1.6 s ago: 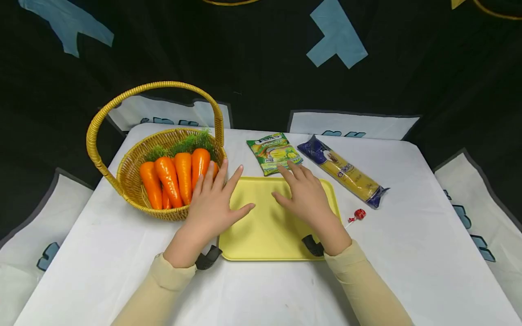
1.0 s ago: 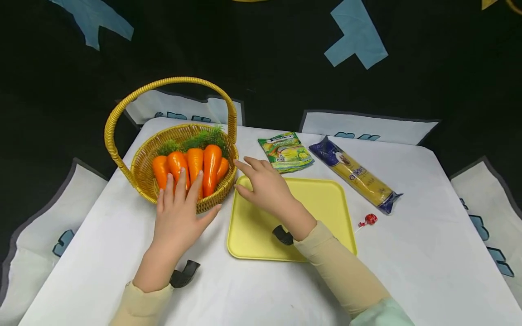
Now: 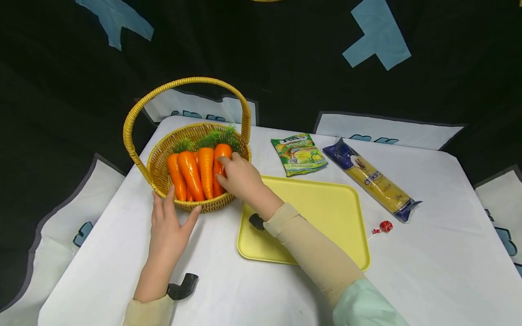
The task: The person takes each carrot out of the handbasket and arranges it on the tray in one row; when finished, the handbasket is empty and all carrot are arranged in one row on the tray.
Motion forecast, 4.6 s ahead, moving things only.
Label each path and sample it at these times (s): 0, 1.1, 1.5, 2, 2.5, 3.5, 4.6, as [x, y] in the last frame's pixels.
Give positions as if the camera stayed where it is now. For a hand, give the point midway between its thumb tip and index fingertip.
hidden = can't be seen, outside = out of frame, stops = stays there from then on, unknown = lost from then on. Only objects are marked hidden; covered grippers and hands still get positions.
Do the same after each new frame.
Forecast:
orange toy carrot: [221, 166] [213, 159] [219, 157] [260, 207] [255, 221] stops
right hand: [213, 167] [202, 160] [210, 157] [250, 203] [244, 218] [237, 219] [201, 164]

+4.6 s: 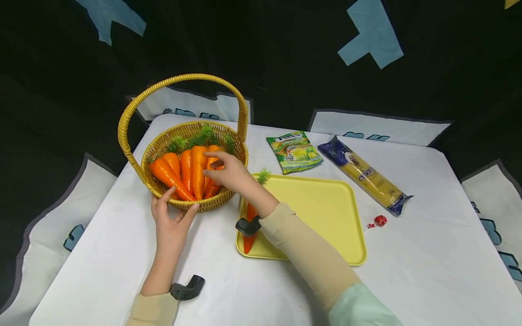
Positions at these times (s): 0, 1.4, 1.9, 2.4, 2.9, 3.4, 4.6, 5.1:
light orange toy carrot: [198, 170] [195, 167] [202, 160] [231, 173] [268, 202] [273, 219] [264, 220] [262, 220]
right hand: [198, 163] [183, 166] [190, 159] [221, 172] [257, 200] [263, 217] [256, 219] [236, 190]

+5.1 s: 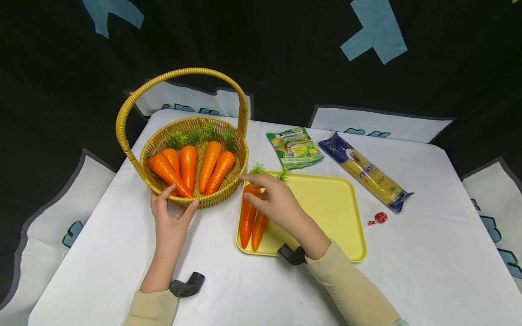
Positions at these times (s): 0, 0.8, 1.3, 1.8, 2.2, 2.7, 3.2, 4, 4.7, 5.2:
glossy orange toy carrot with short leaves: [168, 173] [168, 173] [166, 172] [166, 171] [167, 170] [184, 154] [220, 168] [284, 211] [281, 213] [280, 218]
right hand: [236, 186] [176, 178] [167, 184] [165, 185] [167, 185] [179, 169] [211, 184] [273, 220] [267, 222] [267, 227]

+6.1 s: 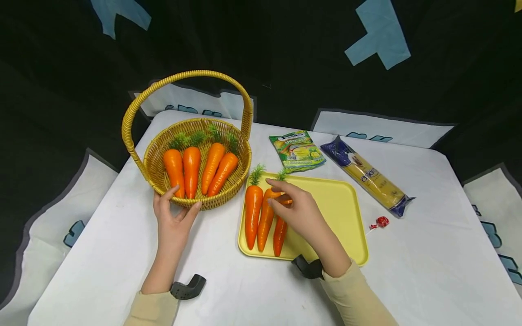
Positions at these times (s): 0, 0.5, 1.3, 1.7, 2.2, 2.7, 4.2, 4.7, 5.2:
orange toy carrot: [223, 172] [223, 172] [221, 171] [219, 171] [218, 170] [214, 165] [291, 193] [305, 216] [303, 224]
right hand: [260, 192] [223, 169] [207, 170] [210, 176] [205, 174] [203, 167] [279, 188] [295, 208] [291, 214]

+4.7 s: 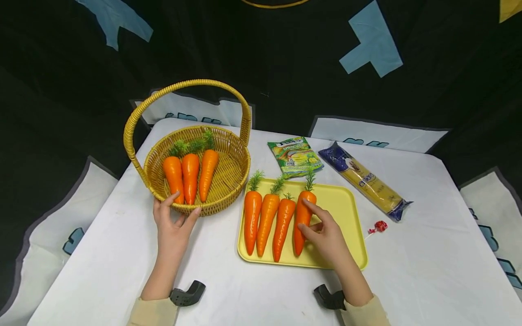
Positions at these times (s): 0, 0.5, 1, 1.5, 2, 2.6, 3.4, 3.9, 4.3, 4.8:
orange toy carrot: [303, 220] [302, 228] [300, 229] [309, 229] stops
right hand: [294, 213] [290, 219] [288, 219] [292, 215] [282, 187] [244, 171] [206, 168] [198, 170] [195, 173] [192, 178]

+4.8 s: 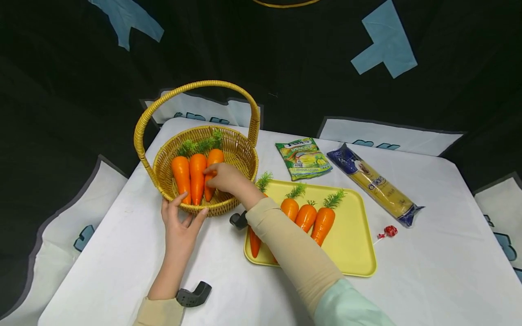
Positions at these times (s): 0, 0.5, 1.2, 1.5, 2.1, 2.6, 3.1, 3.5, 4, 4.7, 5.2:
light orange toy carrot: [213, 172] [213, 172] [212, 167] [213, 166] [234, 159] [281, 183] [321, 215] [345, 227] [340, 232] [328, 230] [328, 233]
right hand: [200, 178] [200, 176] [199, 170] [201, 170] [225, 166] [272, 194] [310, 224] [330, 235] [327, 238] [316, 238] [315, 244]

